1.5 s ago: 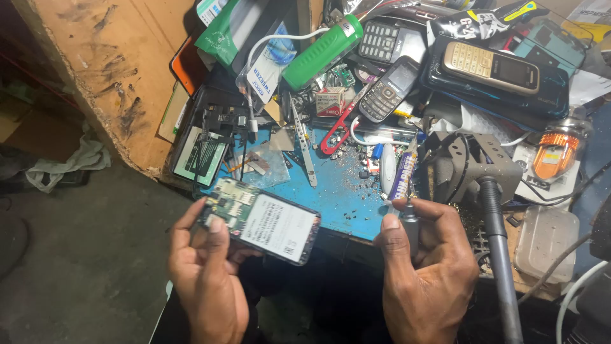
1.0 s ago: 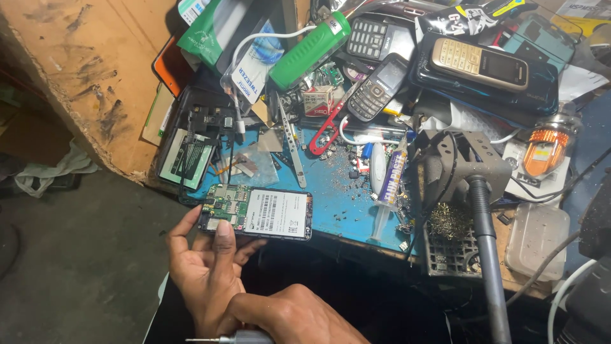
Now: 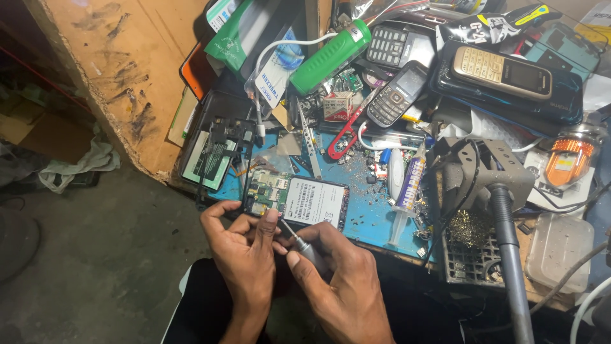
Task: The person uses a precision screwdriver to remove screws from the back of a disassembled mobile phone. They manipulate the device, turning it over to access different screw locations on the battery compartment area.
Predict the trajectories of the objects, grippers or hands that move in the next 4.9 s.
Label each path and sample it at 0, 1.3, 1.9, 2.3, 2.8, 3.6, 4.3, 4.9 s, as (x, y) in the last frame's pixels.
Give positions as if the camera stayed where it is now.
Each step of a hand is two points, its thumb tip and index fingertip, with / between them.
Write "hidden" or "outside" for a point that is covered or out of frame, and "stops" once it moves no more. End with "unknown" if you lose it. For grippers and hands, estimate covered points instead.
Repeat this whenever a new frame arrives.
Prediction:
precision screwdriver: (307, 250) (315, 247) (312, 242) (343, 233) (387, 229) (390, 228) (398, 226) (398, 226)
black plastic phone midframe: (223, 161) (214, 159) (221, 173) (286, 203) (323, 216) (329, 226) (339, 214) (338, 210)
left hand: (275, 211)/(241, 203) (211, 204)/(204, 197) (213, 221)/(208, 213) (292, 276)/(282, 254) (282, 290)/(293, 270) (350, 191)/(339, 159) (359, 173)/(352, 156) (358, 170)/(353, 153)
right hand: (295, 257)/(298, 242) (299, 244)/(303, 235) (288, 238)/(295, 232) (317, 224)/(320, 212) (357, 222)/(358, 210) (362, 220)/(361, 210) (368, 219)/(370, 208) (372, 216)/(370, 207)

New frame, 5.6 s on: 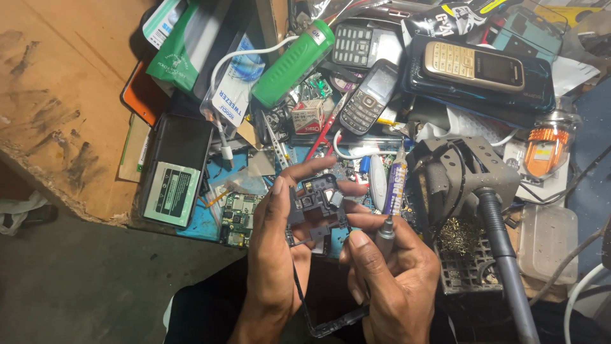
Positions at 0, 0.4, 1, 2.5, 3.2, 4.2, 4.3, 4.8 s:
opened smartphone with white label: (243, 220) (243, 220) (243, 220) (243, 220) (243, 220) (262, 229) (264, 231) (249, 245)
precision screwdriver: (385, 239) (400, 246) (388, 251) (406, 239) (367, 255) (396, 257) (396, 254) (374, 257)
black plastic phone midframe: (325, 253) (329, 260) (333, 265) (329, 264) (307, 289) (329, 288) (332, 292) (318, 315)
left hand: (275, 179)/(328, 164) (293, 185)/(350, 190) (308, 192)/(361, 204) (350, 220)/(361, 197) (319, 249)/(331, 217) (223, 231)/(211, 228) (217, 232)/(207, 224) (183, 240)/(204, 199)
right hand: (358, 234)/(352, 219) (358, 234)/(367, 220) (357, 238)/(363, 215) (367, 225)/(372, 213) (335, 255)/(332, 240) (357, 248)/(356, 243) (362, 247)/(358, 242) (348, 260)/(337, 253)

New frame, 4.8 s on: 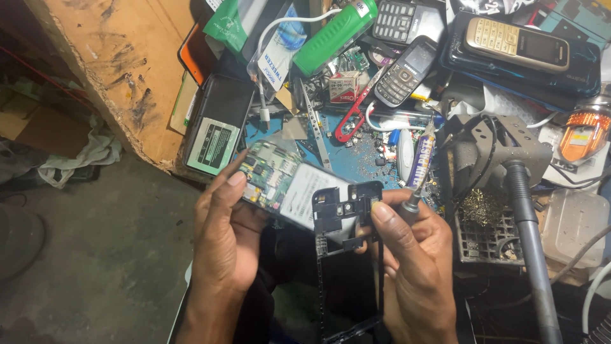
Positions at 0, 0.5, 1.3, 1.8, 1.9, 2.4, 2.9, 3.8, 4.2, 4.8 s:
opened smartphone with white label: (291, 189) (276, 181) (333, 203) (337, 224) (336, 223) (333, 196) (332, 228) (324, 201) (321, 218) (331, 247)
precision screwdriver: (408, 210) (369, 215) (375, 229) (405, 222) (392, 226) (346, 246) (388, 249) (341, 259) (331, 245) (402, 222)
black plastic phone midframe: (349, 258) (321, 266) (349, 217) (369, 223) (363, 216) (353, 212) (367, 214) (339, 208) (326, 214) (333, 242)
left hand: (235, 177)/(251, 149) (192, 174)/(283, 147) (309, 197)/(332, 155) (297, 191)/(338, 151) (295, 193)/(337, 152) (288, 202)/(340, 157) (283, 199)/(333, 154) (281, 198)/(333, 154) (265, 188)/(323, 151) (272, 181)/(350, 156)
right hand: (383, 210)/(371, 206) (347, 214)/(336, 215) (353, 211)/(374, 197) (376, 203)/(390, 195) (367, 208)/(381, 200) (318, 225)/(348, 215) (358, 218)/(383, 219) (315, 231)/(337, 219) (310, 236)/(314, 203) (361, 201)/(365, 180)

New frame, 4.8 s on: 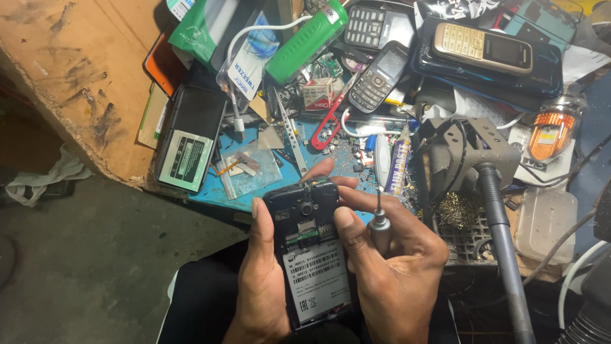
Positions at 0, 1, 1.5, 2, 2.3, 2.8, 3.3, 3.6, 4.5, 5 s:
opened smartphone with white label: (311, 258) (319, 259) (324, 261) (320, 240) (292, 215) (267, 194) (257, 188) (245, 182) (308, 165) (298, 177)
precision screwdriver: (380, 229) (388, 218) (390, 216) (365, 215) (346, 212) (342, 220) (333, 231) (323, 233) (365, 231) (364, 226)
black plastic phone midframe: (311, 254) (319, 256) (324, 258) (320, 237) (292, 213) (267, 193) (257, 186) (245, 181) (308, 163) (298, 175)
left hand: (244, 195)/(326, 164) (300, 205)/(337, 183) (300, 202)/(348, 183) (289, 178)/(337, 159) (249, 159)/(295, 134) (217, 146)/(259, 114) (192, 148)/(232, 112) (177, 148)/(215, 107) (293, 174)/(294, 167) (226, 156)/(258, 149)
right hand: (338, 210)/(343, 188) (343, 209)/(346, 193) (348, 210)/(345, 198) (340, 209)/(327, 215) (333, 213)/(317, 229) (320, 221)/(313, 227) (291, 232)/(292, 225) (284, 239)/(282, 228) (320, 221)/(323, 217) (331, 213)/(327, 202)

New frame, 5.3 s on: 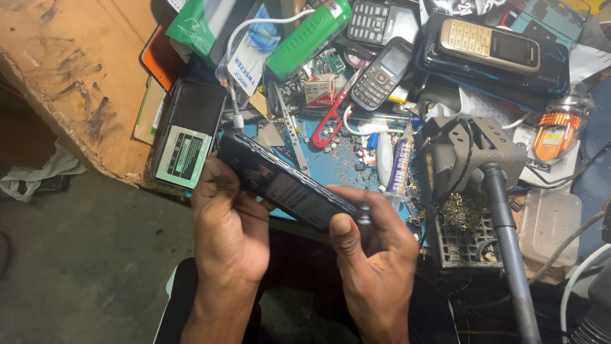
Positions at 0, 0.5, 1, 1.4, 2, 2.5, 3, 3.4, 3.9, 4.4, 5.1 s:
opened smartphone with white label: (291, 186) (308, 201) (316, 211) (317, 207) (297, 204) (289, 209) (327, 233) (335, 226) (337, 214) (331, 213) (321, 222)
precision screwdriver: (364, 218) (391, 234) (402, 241) (398, 236) (384, 238) (365, 249) (378, 238) (380, 236) (396, 232) (409, 231) (390, 242)
black plastic phone midframe: (291, 186) (308, 203) (316, 212) (317, 208) (297, 204) (289, 208) (327, 230) (335, 226) (337, 214) (331, 215) (321, 223)
left hand: (229, 166)/(237, 157) (276, 173)/(276, 147) (290, 199)/(279, 195) (330, 199)/(279, 184) (233, 163)/(250, 173) (242, 157)/(254, 163) (311, 191)/(323, 187) (327, 201)/(322, 202) (328, 198)/(321, 191) (331, 217)/(311, 192) (330, 215)/(305, 208)
right hand: (334, 214)/(333, 200) (355, 216)/(355, 218) (342, 213)/(355, 211) (347, 210)/(355, 205) (343, 213)/(341, 207) (318, 219)/(318, 228) (342, 209)/(332, 203) (358, 210)/(341, 226) (381, 205)/(353, 217) (383, 218)/(372, 212) (345, 215)/(352, 211)

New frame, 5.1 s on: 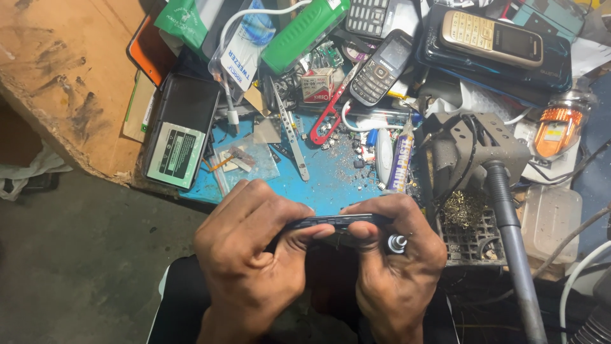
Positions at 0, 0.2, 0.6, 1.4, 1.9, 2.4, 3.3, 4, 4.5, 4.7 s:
opened smartphone with white label: (325, 225) (329, 211) (324, 212) (303, 184) (334, 166) (338, 159) (353, 164) (261, 211) (226, 184) (276, 139)
precision screwdriver: (396, 245) (411, 240) (408, 241) (388, 233) (382, 228) (380, 230) (369, 235) (350, 246) (363, 223) (399, 215)
black plastic phone midframe: (325, 226) (329, 213) (324, 214) (303, 184) (334, 168) (338, 161) (353, 165) (259, 210) (226, 182) (276, 138)
left hand: (333, 217)/(308, 211) (313, 215)/(291, 189) (287, 203)/(282, 194) (279, 176)/(293, 176) (322, 189)/(324, 161) (323, 206)/(307, 165) (297, 209)/(295, 181) (182, 173)/(203, 139) (159, 153)/(230, 126) (218, 107)/(256, 62)
right hand: (349, 217)/(356, 212) (367, 214)/(367, 211) (367, 214)/(364, 213) (359, 207)/(345, 204) (362, 200)/(349, 197) (357, 200)/(344, 192) (328, 220)/(330, 191) (306, 228)/(310, 214) (341, 218)/(344, 199) (389, 213)/(389, 177)

